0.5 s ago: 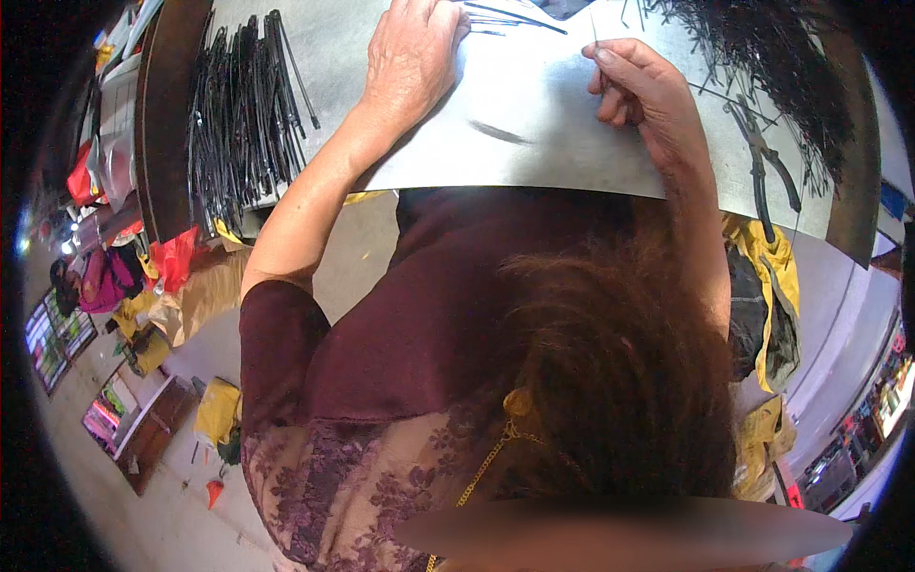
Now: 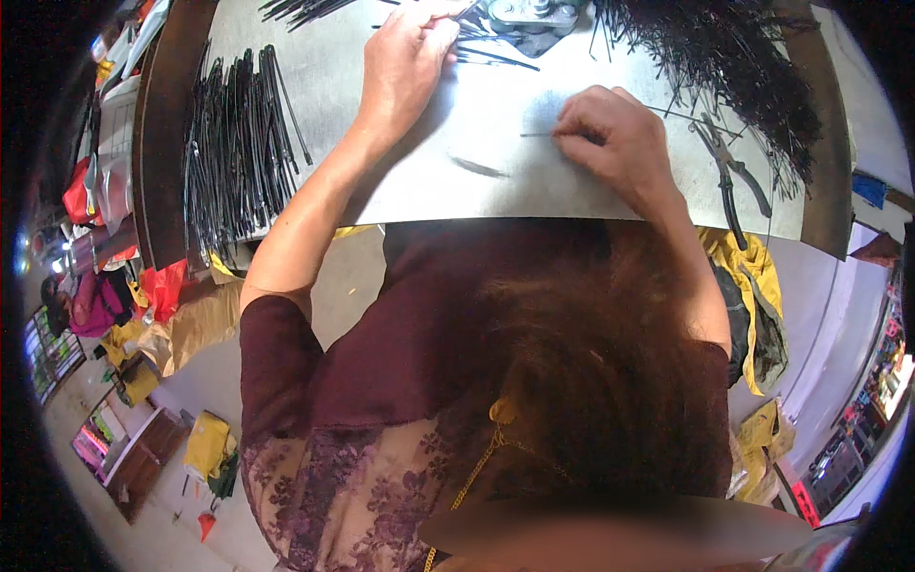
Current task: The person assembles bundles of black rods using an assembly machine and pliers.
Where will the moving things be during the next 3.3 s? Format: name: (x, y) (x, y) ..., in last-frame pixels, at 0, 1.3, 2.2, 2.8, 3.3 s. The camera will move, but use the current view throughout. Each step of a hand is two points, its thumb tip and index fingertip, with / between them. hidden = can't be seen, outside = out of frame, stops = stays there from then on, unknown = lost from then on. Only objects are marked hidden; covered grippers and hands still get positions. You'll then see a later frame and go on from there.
thin short metal wire: (543, 134) (548, 13) (548, 14) (525, 66) (505, 115)
short black rod: hidden (526, 11) (522, 7) (591, 63) (550, 134)
left hand: (456, 33)/(458, 28) (518, 11)/(524, 8) (509, 14)/(517, 1) (541, 50)/(545, 40) outside
right hand: (566, 135)/(567, 121) (556, 28)/(555, 11) (563, 27)/(554, 26) (597, 54)/(577, 40) (533, 127)/(530, 113)

